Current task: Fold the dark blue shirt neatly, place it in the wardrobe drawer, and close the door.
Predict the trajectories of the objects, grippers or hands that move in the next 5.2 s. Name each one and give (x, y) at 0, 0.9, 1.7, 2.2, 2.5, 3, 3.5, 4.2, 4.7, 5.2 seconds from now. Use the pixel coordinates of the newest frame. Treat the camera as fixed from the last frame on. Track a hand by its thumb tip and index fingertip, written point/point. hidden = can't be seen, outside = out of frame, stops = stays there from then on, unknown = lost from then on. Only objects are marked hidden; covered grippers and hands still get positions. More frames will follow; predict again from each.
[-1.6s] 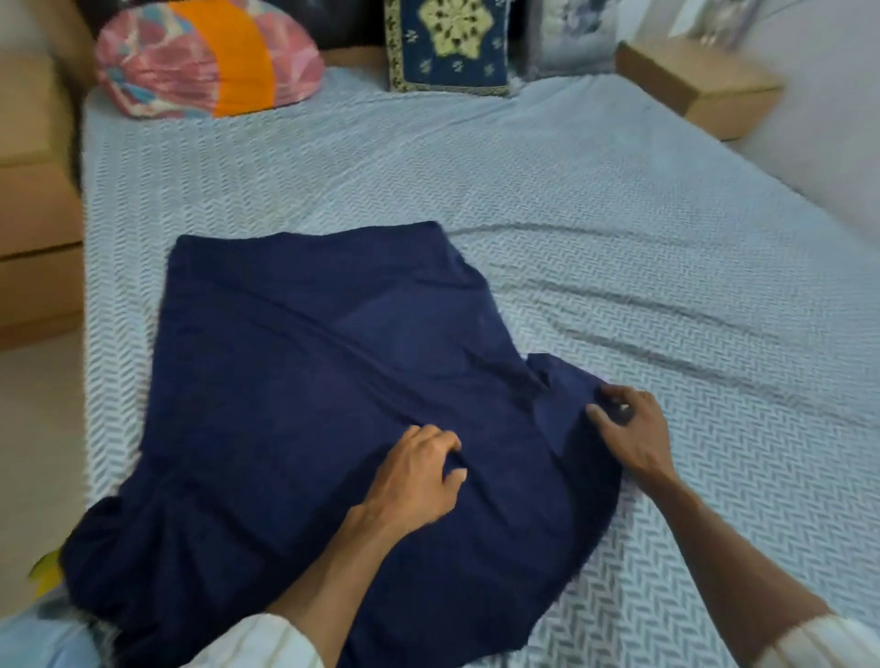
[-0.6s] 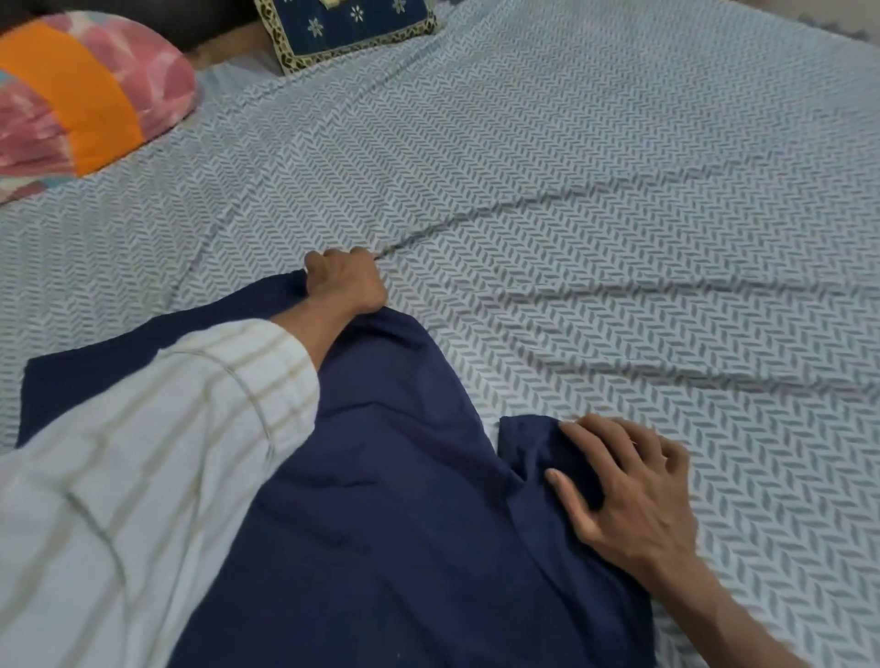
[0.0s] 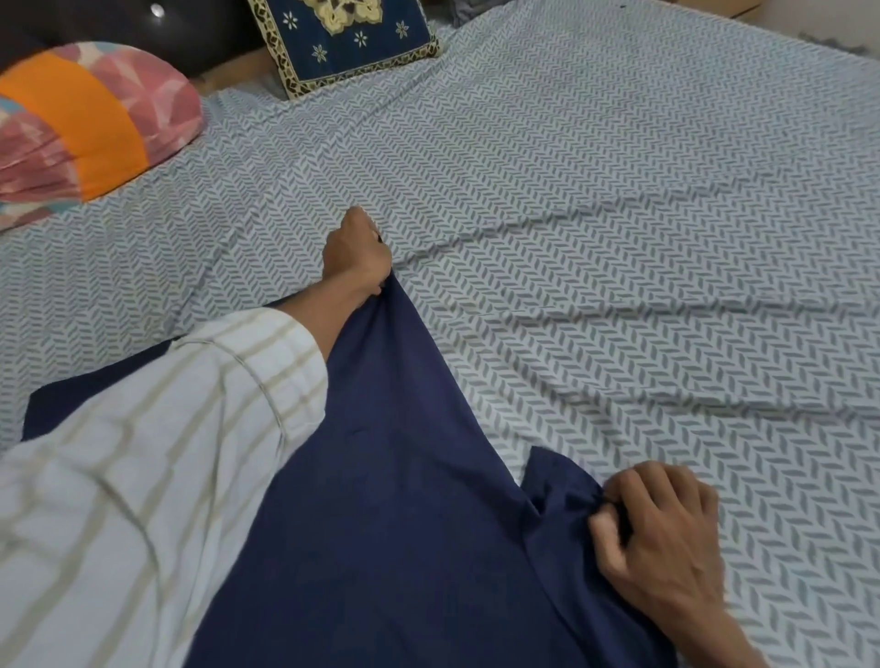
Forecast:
dark blue T-shirt: (351, 516) outside outside outside outside outside outside outside outside (336, 605)
left hand: (362, 244)/(372, 235) outside outside outside outside outside outside outside outside (91, 520)/(104, 518)
right hand: (610, 508)/(618, 504) (618, 566)/(667, 583) outside outside outside outside outside outside/(384, 612) outside (212, 638)/(236, 624)

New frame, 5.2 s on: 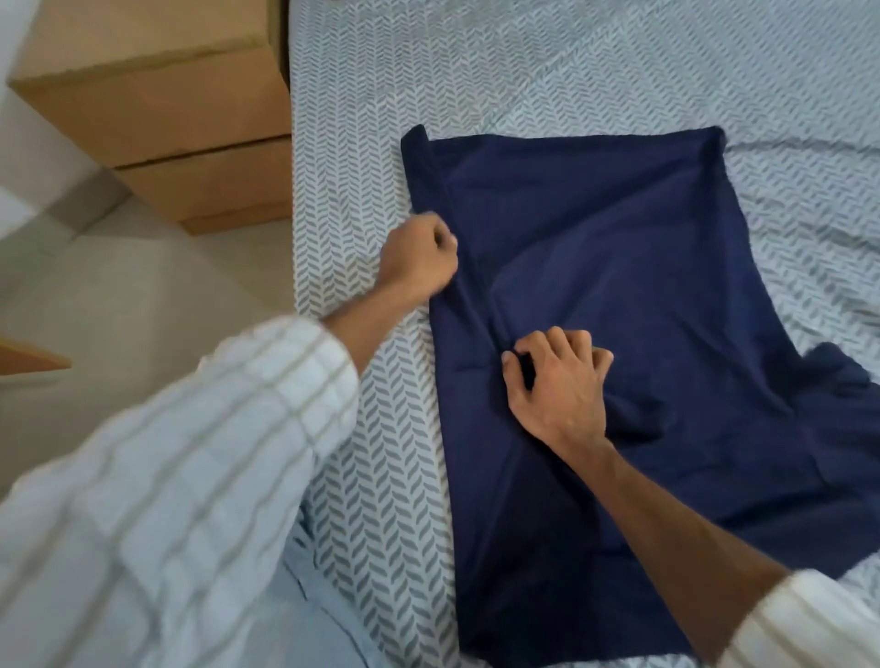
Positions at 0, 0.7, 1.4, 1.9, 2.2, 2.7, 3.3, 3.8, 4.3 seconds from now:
dark blue T-shirt: (626, 372) (623, 333) (635, 381) (637, 409) (641, 424) (637, 421) (635, 410) (608, 409) (593, 412)
left hand: (447, 238)/(448, 242) (485, 95)/(475, 98) (468, 303)/(448, 304) (500, 624)/(457, 610) (496, 657)/(452, 633) (500, 666)/(454, 651) (599, 496)/(601, 443) (553, 382)/(591, 427) (541, 447)/(559, 462)
right hand: (512, 355)/(523, 357) (529, 367)/(539, 379) (529, 365)/(540, 375) (611, 421)/(643, 411) (678, 416)/(683, 416) (666, 440)/(712, 412) outside (596, 466)/(612, 455) (704, 556)/(691, 521)

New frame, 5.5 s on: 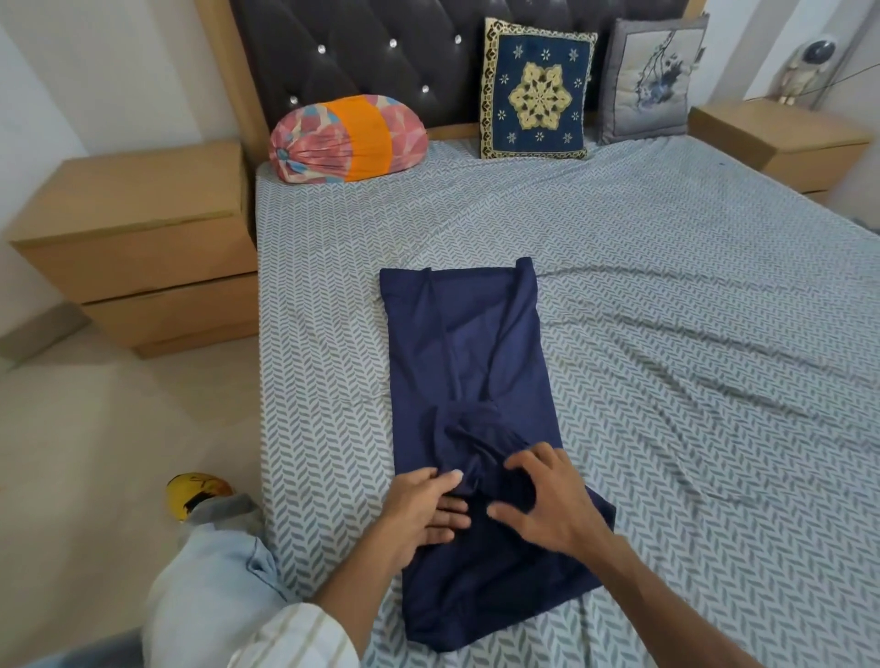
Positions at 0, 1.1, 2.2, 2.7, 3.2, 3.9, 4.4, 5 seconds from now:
left hand: (463, 473)/(455, 475) (450, 499)/(434, 512) (494, 408)/(486, 407) (490, 407)/(481, 407) (484, 410)/(480, 416) (487, 412)/(482, 417) (476, 419)/(463, 425) (473, 422)/(456, 428)
right hand: (490, 509)/(506, 469) (456, 437)/(463, 437) (557, 432)/(560, 422) (510, 324)/(526, 283) (495, 297)/(520, 275) (542, 296)/(557, 293) (463, 252)/(465, 261) (449, 290)/(447, 292)

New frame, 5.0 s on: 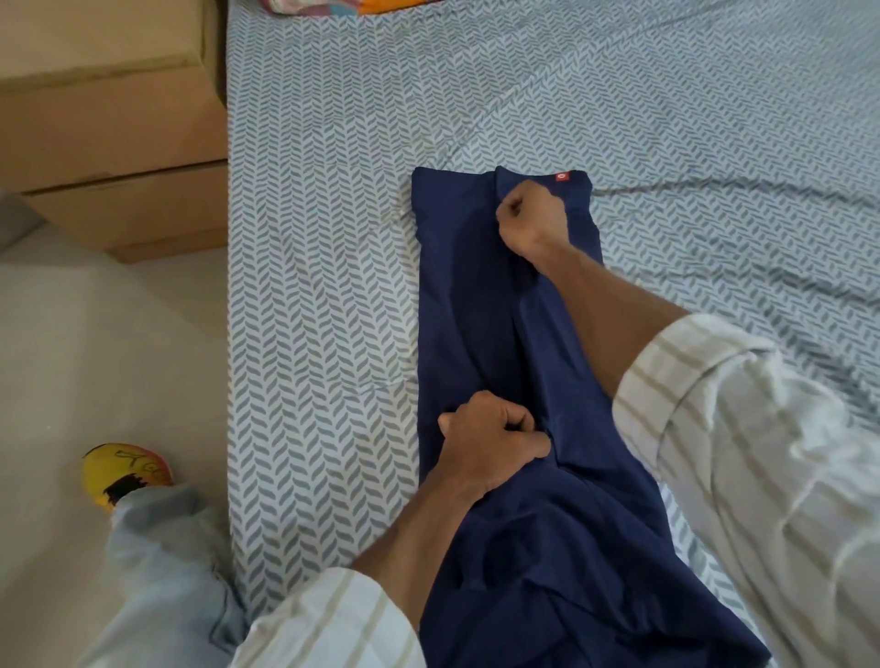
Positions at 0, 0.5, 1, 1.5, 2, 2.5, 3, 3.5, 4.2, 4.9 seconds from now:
dark blue T-shirt: (543, 434) (544, 453) (552, 479) (557, 490) (557, 505) (555, 489) (523, 401) (515, 338) (517, 350) (536, 431)
left hand: (539, 439)/(515, 456) (558, 438)/(542, 442) (514, 517)/(511, 513) (509, 606)/(476, 558) (481, 612)/(463, 595) (445, 516)/(421, 524) (443, 260)/(421, 286) (443, 154)/(431, 162) (466, 200)/(439, 205) (423, 321)/(408, 314)
right hand: (511, 211)/(507, 213) (553, 403)/(560, 353) (704, 659)/(669, 561) (716, 658)/(699, 590) outside/(712, 663) (629, 499)/(637, 461) (575, 248)/(590, 261) (561, 174)/(562, 174) (622, 219)/(621, 201) (613, 315)/(623, 322)

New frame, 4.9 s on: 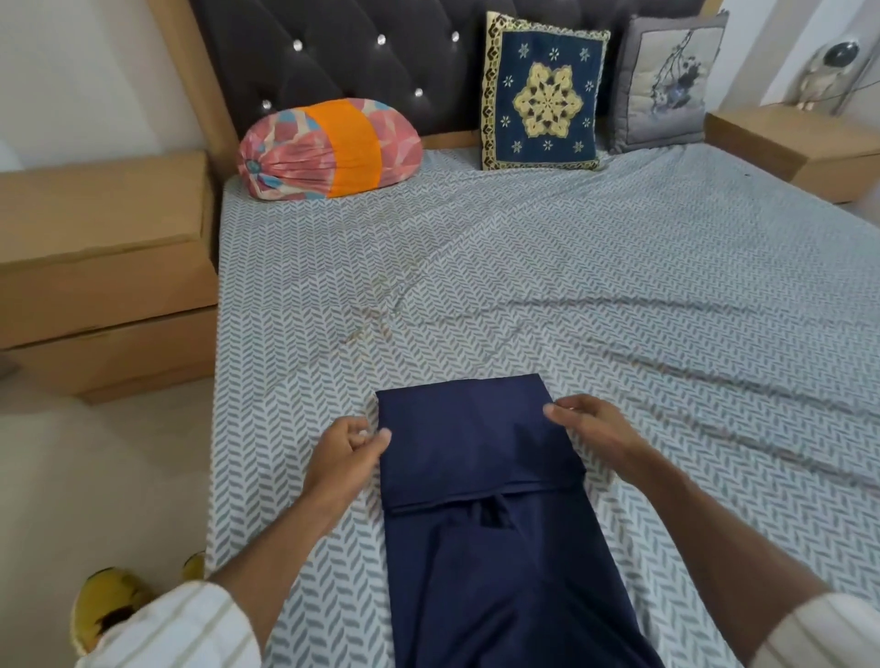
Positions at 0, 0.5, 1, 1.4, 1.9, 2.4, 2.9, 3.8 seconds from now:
dark blue T-shirt: (495, 523) (489, 517) (497, 534) (507, 577) outside outside outside (541, 618)
left hand: (388, 432)/(375, 428) (397, 386)/(384, 392) (408, 402)/(392, 401) (403, 440)/(400, 409) outside outside (517, 665)/(488, 578) (452, 633)/(439, 569)
right hand: (543, 412)/(553, 417) (521, 384)/(539, 382) (519, 389)/(519, 386) (567, 413)/(576, 408) outside outside (554, 646)/(539, 564) (634, 596)/(602, 535)

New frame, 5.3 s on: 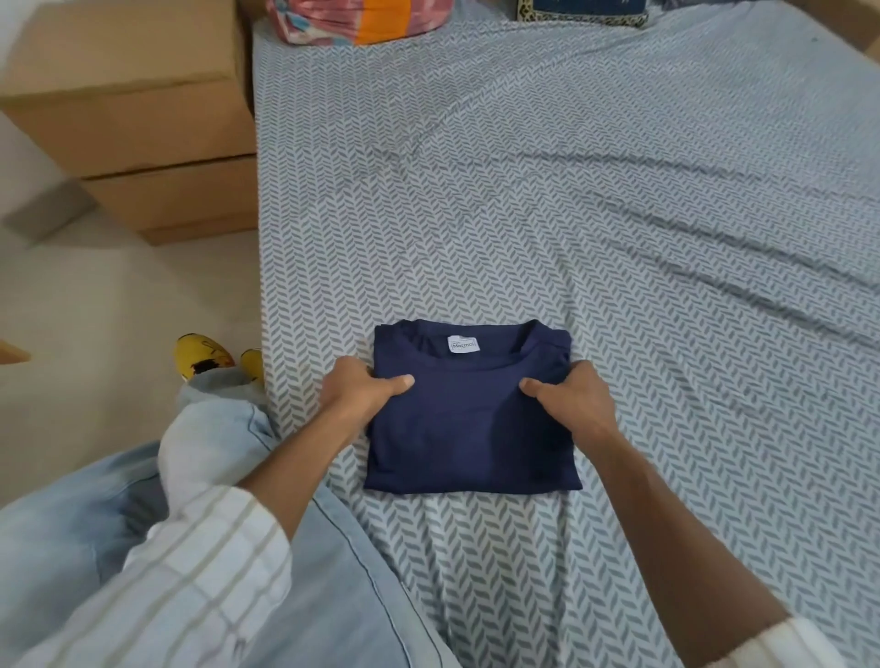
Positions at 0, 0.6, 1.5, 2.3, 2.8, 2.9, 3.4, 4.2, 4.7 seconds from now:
dark blue T-shirt: (472, 410) (472, 409) (264, 421) (56, 313) hidden hidden hidden hidden hidden
left hand: (414, 379)/(387, 385) (414, 378)/(420, 366) (96, 403)/(114, 336) outside/(1, 286) unknown
right hand: (524, 379)/(558, 380) (523, 369)/(521, 356) (380, 349)/(354, 305) (158, 283)/(151, 267) outside unknown

